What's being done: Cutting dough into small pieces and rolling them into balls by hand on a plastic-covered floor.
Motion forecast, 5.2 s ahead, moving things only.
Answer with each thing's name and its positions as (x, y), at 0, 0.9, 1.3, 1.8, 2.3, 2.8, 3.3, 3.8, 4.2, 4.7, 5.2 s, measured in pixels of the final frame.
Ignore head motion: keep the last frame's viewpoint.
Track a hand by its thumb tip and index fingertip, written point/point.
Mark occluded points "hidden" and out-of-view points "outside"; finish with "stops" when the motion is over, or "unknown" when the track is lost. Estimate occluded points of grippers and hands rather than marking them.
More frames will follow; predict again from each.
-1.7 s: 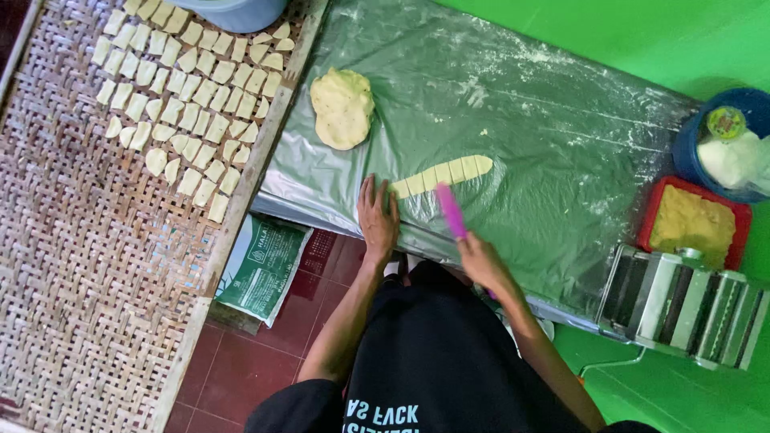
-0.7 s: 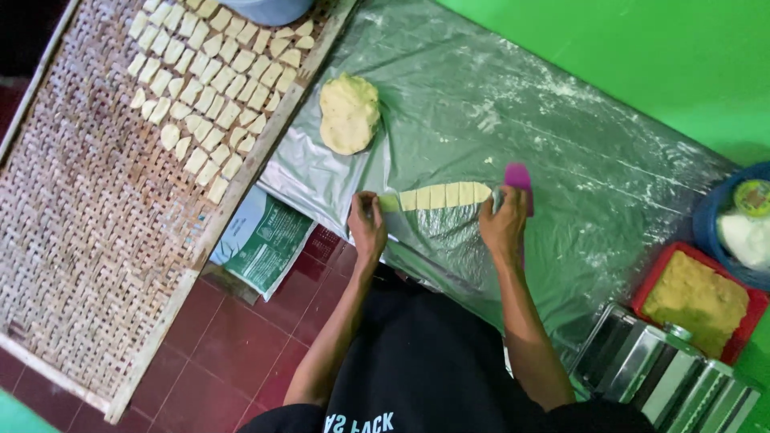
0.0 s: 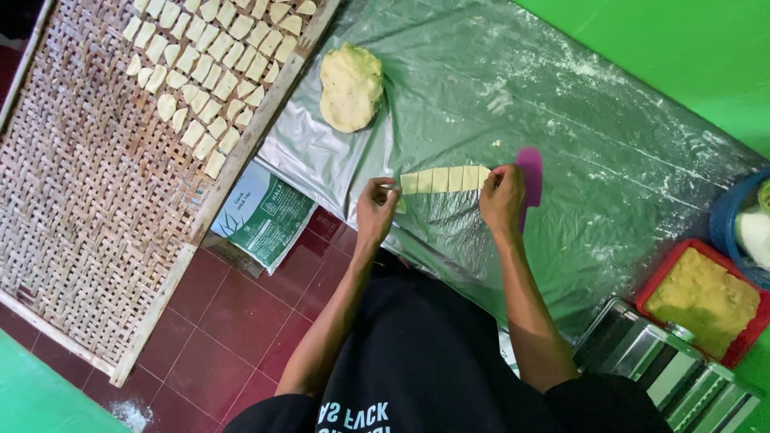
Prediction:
small cut dough piece: (485, 177) (408, 194) (305, 187) (211, 170) (205, 183) (192, 179) (191, 182) stops
small cut dough piece: (396, 197) (390, 219) (293, 209) hidden hidden hidden (172, 181) (183, 164) (191, 163) (188, 164) (179, 171)
left hand: (399, 191)/(393, 183) (384, 193)/(390, 196) (277, 190)/(280, 186) (178, 176)/(185, 177) (183, 195)/(189, 197) (165, 187)/(172, 187) (137, 167)/(144, 156) (161, 164)/(157, 149) (168, 164)/(160, 151) (170, 164)/(162, 152) (179, 164)/(181, 156)
right hand: (493, 177)/(494, 175) (404, 187)/(403, 180) (288, 184)/(287, 172) (194, 167)/(190, 154) (185, 176)/(180, 172) (167, 175)/(168, 174) (155, 157)/(158, 162) (171, 168)/(172, 156) (189, 162)/(191, 151) (195, 160)/(191, 159) (243, 151)/(241, 145)

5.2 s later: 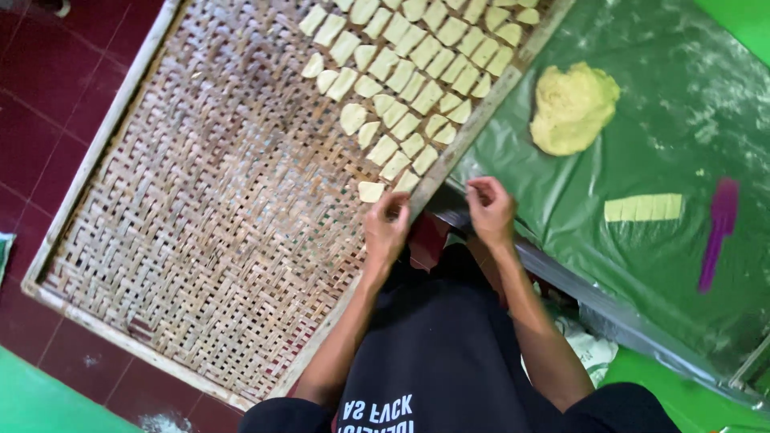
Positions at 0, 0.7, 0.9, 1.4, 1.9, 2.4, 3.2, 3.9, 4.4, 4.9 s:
small cut dough piece: (674, 206) (674, 206) (674, 206) (674, 206) (666, 226) (697, 236) (534, 234) (344, 198) stops
small cut dough piece: (612, 210) (612, 210) (612, 210) (612, 210) (621, 229) (626, 230) hidden hidden hidden hidden
left hand: (406, 206)/(409, 196) (607, 247)/(611, 238) (631, 238)/(631, 220) (631, 232)/(630, 224) (630, 233)/(627, 228) (627, 226)/(626, 219) (532, 239)/(519, 235) (340, 208)/(340, 209) (329, 205)/(332, 206) (339, 204)/(337, 207)
right hand: (469, 192)/(469, 185) (632, 239)/(637, 232) (671, 239)/(683, 229) (680, 228)/(689, 216) (673, 224)/(675, 222) (707, 233)/(711, 230) (531, 224)/(528, 215) (352, 199)/(346, 187) (354, 194)/(348, 184) (361, 195)/(361, 193)

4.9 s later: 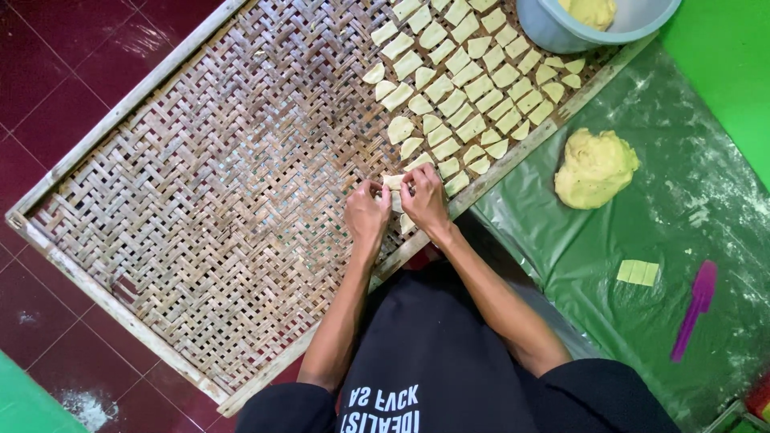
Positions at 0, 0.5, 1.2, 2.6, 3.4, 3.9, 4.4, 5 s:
small cut dough piece: (392, 182) (383, 182) (369, 182) stops
small cut dough piece: hidden (394, 173) (390, 166) (351, 160) stops
small cut dough piece: (651, 274) (651, 274) (651, 274) (651, 274) (651, 274) (612, 278) (613, 277) (624, 282)
small cut dough piece: (626, 271) (626, 271) (626, 271) (626, 271) (626, 271) (595, 276) (596, 276) (604, 275)
left hand: (387, 189)/(383, 191) (392, 174)/(386, 164) (385, 166)/(381, 153) (439, 182)/(446, 173) (604, 276)/(604, 270) (592, 276)/(591, 267) (595, 274)/(592, 268) (599, 273)/(599, 269)
right hand: (405, 186)/(406, 184) (407, 168)/(404, 165) (400, 166)/(398, 152) (573, 254)/(578, 248) (634, 282)/(640, 273) (616, 274)/(623, 273) (616, 275)/(622, 276) (633, 284)/(634, 281)

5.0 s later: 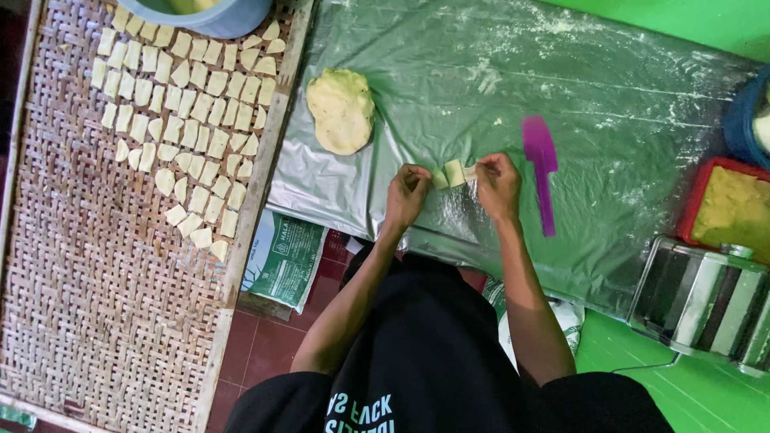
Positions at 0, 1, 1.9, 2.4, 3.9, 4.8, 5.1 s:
small cut dough piece: (470, 172) (255, 209) (141, 209) (146, 209) hidden (119, 209) (119, 209)
small cut dough piece: (438, 179) (252, 235) hidden hidden (97, 210) (131, 201) (131, 200)
left hand: (428, 181)/(428, 177) (268, 224)/(270, 220) (151, 211)/(155, 214) (156, 214)/(163, 218) (112, 211)/(109, 201) (142, 206)/(135, 203) (145, 205)/(140, 204)
right hand: (481, 169)/(481, 165) (262, 193)/(258, 190) (158, 201)/(155, 199) (156, 201)/(154, 199) (120, 206)/(128, 200) (158, 187)/(155, 185) (152, 189)/(153, 187)

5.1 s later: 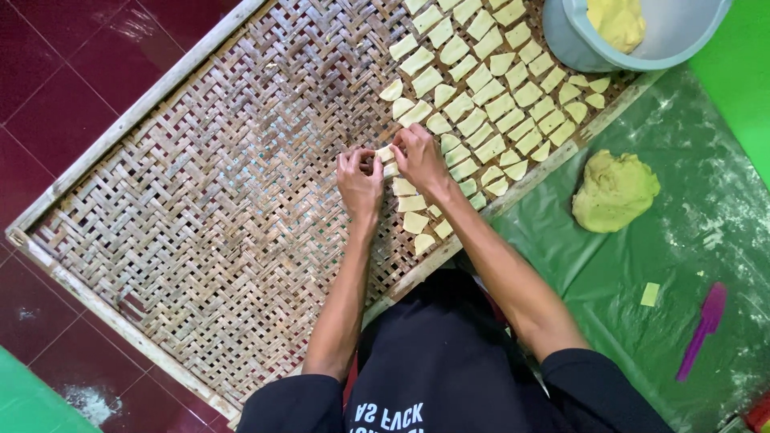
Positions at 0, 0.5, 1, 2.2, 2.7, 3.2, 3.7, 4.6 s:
small cut dough piece: (385, 154) (371, 141) stops
small cut dough piece: (650, 293) (650, 293) (650, 293) (632, 297) (654, 310) (599, 297) (459, 203) (318, 102)
left hand: (377, 159)/(372, 155) (386, 168)/(382, 162) (571, 285)/(572, 280) (593, 319)/(587, 312) (599, 315)/(591, 306) (562, 285)/(555, 283) (443, 204)/(434, 201) (313, 111)/(306, 98)
right hand: (393, 147)/(396, 146) (491, 190)/(495, 182) (613, 293)/(621, 286) (618, 287)/(624, 286) (637, 300)/(642, 297) (613, 283)/(594, 274) (463, 192)/(460, 188) (333, 103)/(335, 100)

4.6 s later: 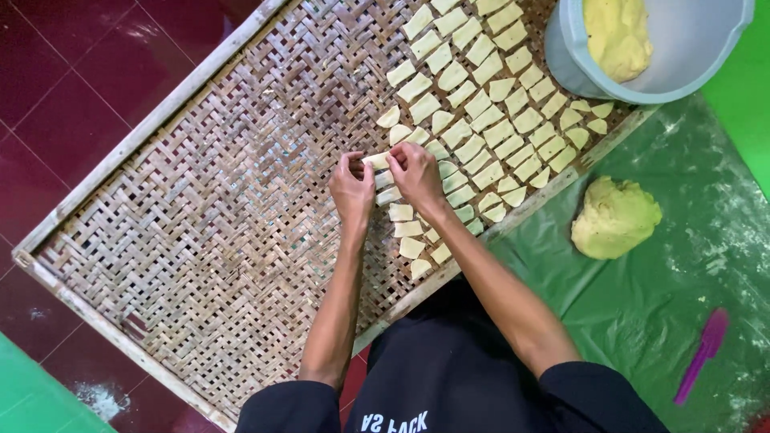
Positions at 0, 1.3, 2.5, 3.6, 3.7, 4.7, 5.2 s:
large lump of yellow dough: (615, 218) (615, 218) (602, 223) (612, 238) (617, 242) (641, 251) (641, 251)
left hand: (370, 166)/(363, 155) (512, 233)/(519, 221) (592, 242)/(620, 204) (619, 243)/(644, 224) (615, 244)/(639, 222) (640, 272)/(642, 247) (652, 264)/(642, 254)
right hand: (388, 158)/(390, 155) (572, 243)/(576, 238) (651, 223)/(637, 236) (635, 265)/(618, 262) (651, 270)/(643, 265) (678, 295)/(698, 269) (666, 276)/(680, 264)

